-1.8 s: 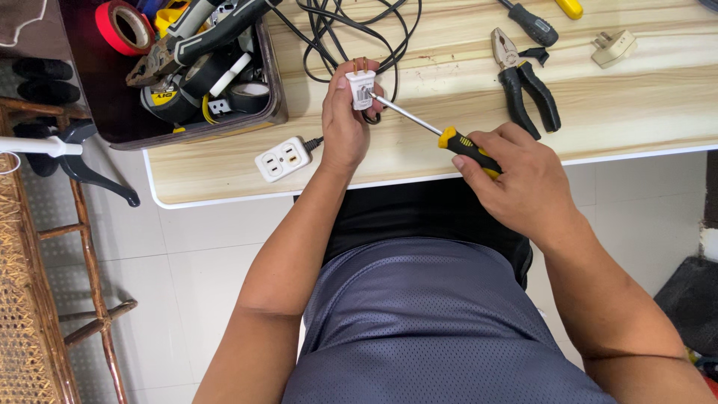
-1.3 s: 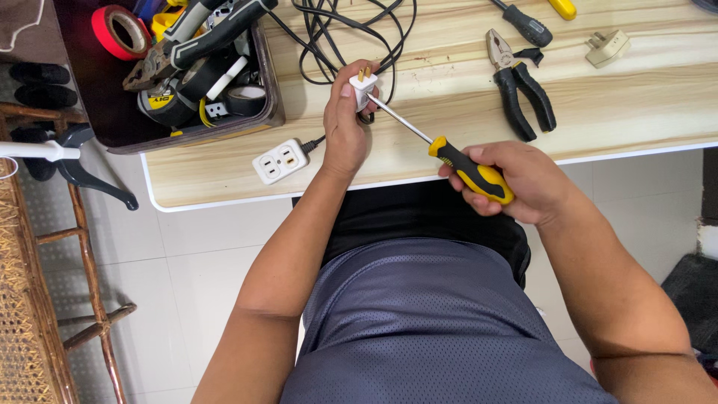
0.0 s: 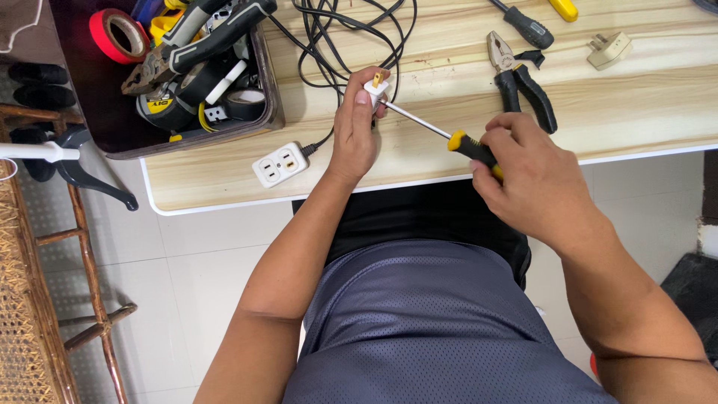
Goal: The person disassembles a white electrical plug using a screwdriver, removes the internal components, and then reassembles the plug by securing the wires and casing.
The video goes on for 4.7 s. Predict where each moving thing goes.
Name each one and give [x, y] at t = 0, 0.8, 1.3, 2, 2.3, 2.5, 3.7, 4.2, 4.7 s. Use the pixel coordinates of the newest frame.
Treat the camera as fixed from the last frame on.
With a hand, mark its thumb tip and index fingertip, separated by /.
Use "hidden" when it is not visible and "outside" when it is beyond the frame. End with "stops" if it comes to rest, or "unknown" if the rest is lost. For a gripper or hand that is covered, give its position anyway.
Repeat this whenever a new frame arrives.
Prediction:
yellow and black screwdriver: [460, 141] [468, 134] [471, 131] [475, 79] [468, 69] stops
white electrical plug body: [376, 91] [380, 92] [381, 91] [387, 80] [391, 82] [392, 85] [382, 81] [383, 85] [393, 86]
white plug cover: hidden hidden hidden hidden hidden hidden [411, 78] [434, 94] [434, 112]
black electrical cord: [350, 39] [349, 37] [348, 38] [351, 36] [352, 34] [350, 37] [348, 39] [342, 51] [342, 52]
black-handled pliers: [515, 79] [515, 79] [515, 79] [517, 66] [518, 54] stops
small black plastic piece: [533, 56] [533, 56] [533, 56] [533, 56] [536, 39] stops
left hand: [362, 90]/[385, 76] [365, 92]/[387, 75] [368, 91]/[389, 74] [394, 95]/[384, 62] [398, 97]/[389, 65] [396, 97]/[390, 66] [378, 87]/[377, 59] [370, 80]/[379, 52] [382, 85]/[379, 51]
right hand: [474, 166]/[487, 143] [483, 157]/[493, 130] [482, 153]/[498, 125] [473, 109]/[486, 88] [453, 98]/[470, 65] [396, 115]/[405, 77] [407, 99]/[407, 77] [436, 104]/[432, 102] [443, 110]/[443, 110]

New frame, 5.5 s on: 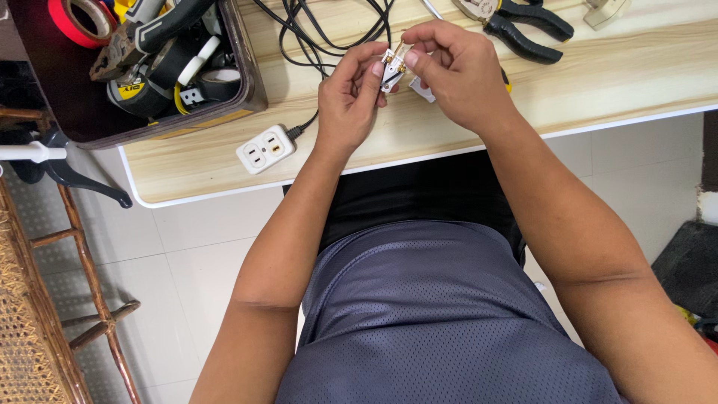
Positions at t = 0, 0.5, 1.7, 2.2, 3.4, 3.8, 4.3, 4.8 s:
white electrical plug body: [392, 70] [396, 71] [393, 70] [417, 39] [573, 7] [497, 39] [459, 53] [451, 50]
black electrical cord: [331, 30] [329, 29] [331, 29] [328, 30] [372, 4] [373, 13] [353, 25] [350, 21]
left hand: [379, 63]/[388, 45] [387, 68]/[392, 48] [403, 82]/[396, 40] [391, 71]/[378, 43] [303, 15]/outside [351, 52]/[358, 17] [396, 77]/[398, 65] [392, 63]/[385, 88]
right hand: [410, 54]/[407, 42] [401, 51]/[404, 51] [408, 42]/[410, 50] [437, 9]/[430, 21] outside [536, 17]/[527, 31] [491, 36]/[485, 43] [481, 30]/[478, 36]

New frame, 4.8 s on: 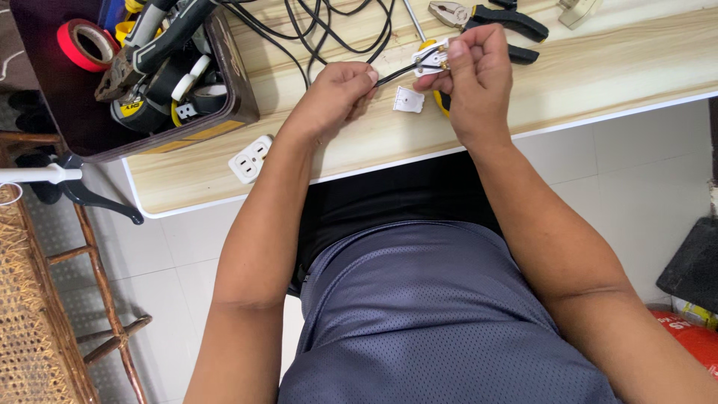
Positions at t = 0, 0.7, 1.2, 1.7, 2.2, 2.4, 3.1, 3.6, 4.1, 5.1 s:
white electrical plug body: [432, 58] [419, 64] [398, 71] [392, 73] [377, 75] [372, 81] [360, 79] [356, 76] [357, 67] [351, 68]
brass plug prong: hidden hidden hidden hidden hidden hidden [370, 81] [363, 83] [360, 79] [354, 79]
black electrical cord: [334, 36] [332, 43] [330, 45] [327, 37] [320, 39] [322, 39] [328, 32] [327, 32] [324, 34] [317, 34]
left hand: [377, 74]/[372, 98] [384, 82]/[381, 92] [372, 82]/[361, 105] [375, 96]/[371, 90] [370, 87]/[366, 89] [370, 88]/[367, 91] [364, 82]/[362, 87] [362, 83]/[360, 83] [357, 84]/[351, 74] [349, 82]/[342, 83]
right hand: [459, 38]/[457, 44] [441, 41]/[442, 45] [419, 46]/[421, 48] [408, 47]/[411, 51] [387, 49]/[390, 54] [382, 58]/[385, 64] [377, 63]/[377, 65] [370, 74]/[366, 68] [367, 80]/[367, 74] [359, 81]/[365, 75]

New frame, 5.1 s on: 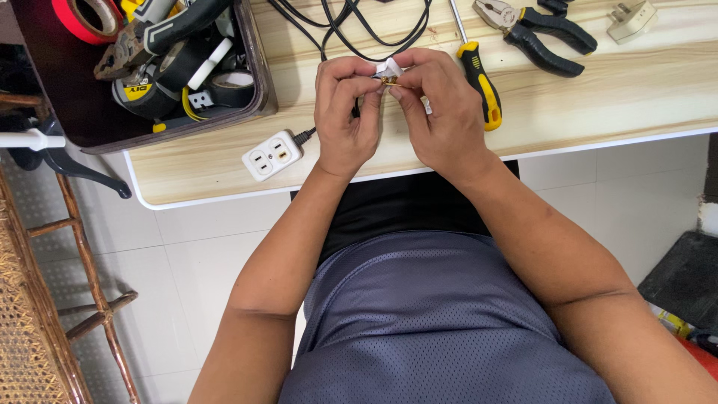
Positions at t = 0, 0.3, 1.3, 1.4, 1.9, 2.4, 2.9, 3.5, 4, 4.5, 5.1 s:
yellow and black screwdriver: [469, 54] [469, 54] [469, 54] [469, 54] [469, 54] [485, 54] [506, 105] [478, 109] stops
white electrical plug body: [387, 70] [386, 69] [394, 66] [395, 68] [389, 75] [386, 74] [366, 85] stops
brass plug prong: [389, 82] [385, 80] [399, 78] [399, 79] [391, 67] [393, 57] [390, 61] [385, 61] stops
left hand: [381, 83]/[375, 84] [377, 82]/[372, 84] [386, 82]/[386, 69] [388, 82]/[389, 68] [387, 75]/[380, 70] [379, 71]/[377, 63] [377, 74]/[371, 70] stops
right hand: [395, 85]/[403, 80] [390, 85]/[398, 81] [408, 77]/[411, 74] [411, 75]/[412, 73] [444, 54]/[452, 29] [481, 96]/[500, 72] [517, 126]/[524, 110] [493, 134]/[494, 118] [493, 132]/[493, 117] stops

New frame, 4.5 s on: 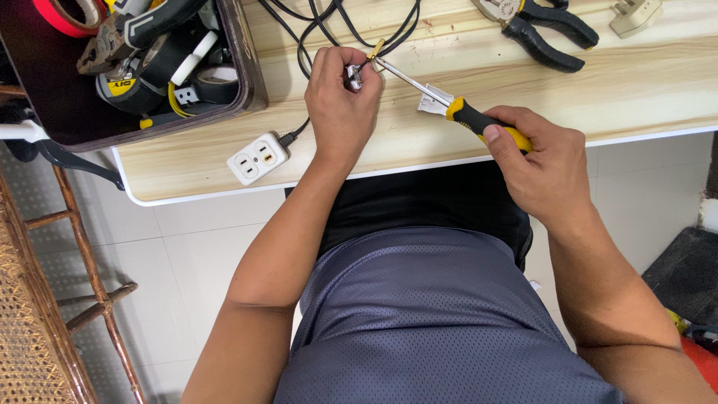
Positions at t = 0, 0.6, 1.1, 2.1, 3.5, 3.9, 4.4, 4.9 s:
yellow and black screwdriver: [459, 110] [461, 109] [459, 110] [459, 111] [465, 109] [470, 111] [470, 111] [475, 116]
white electrical plug body: [353, 76] [353, 77] [352, 76] [352, 77] [372, 81] [361, 80] [368, 79] [370, 84]
left hand: [369, 65]/[360, 63] [367, 66]/[361, 62] [366, 64]/[360, 62] [366, 66]/[361, 60] [373, 66]/[372, 53] [377, 69]/[368, 52] [367, 66]/[363, 57] [373, 73]/[371, 70]
right hand: [488, 126]/[489, 113] [491, 127]/[486, 116] [496, 122]/[482, 119] [497, 123]/[482, 120] [495, 128]/[491, 113] [500, 129]/[497, 115] [498, 132]/[500, 112] [512, 123]/[499, 123]

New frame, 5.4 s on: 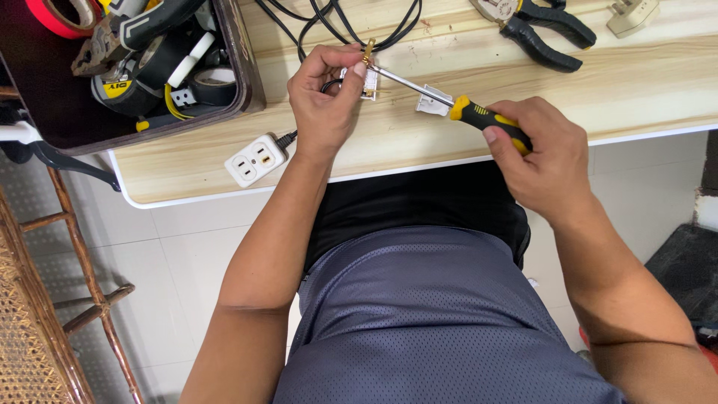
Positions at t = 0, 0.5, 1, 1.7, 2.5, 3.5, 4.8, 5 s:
yellow and black screwdriver: [462, 109] [464, 123] [463, 122] [469, 115] [470, 115] [471, 111] [453, 124] [456, 124]
left hand: [361, 64]/[359, 59] [369, 72]/[367, 67] [367, 71]/[365, 72] [373, 68]/[372, 63] [377, 67]/[376, 61] [374, 66]/[375, 60] [364, 62]/[365, 54] [365, 63]/[365, 57]
right hand: [489, 129]/[494, 111] [484, 138]/[479, 133] [476, 135]/[481, 120] [478, 136]/[493, 109] [474, 138]/[492, 111] [481, 133]/[489, 110] [496, 131]/[458, 152] [499, 131]/[459, 153]

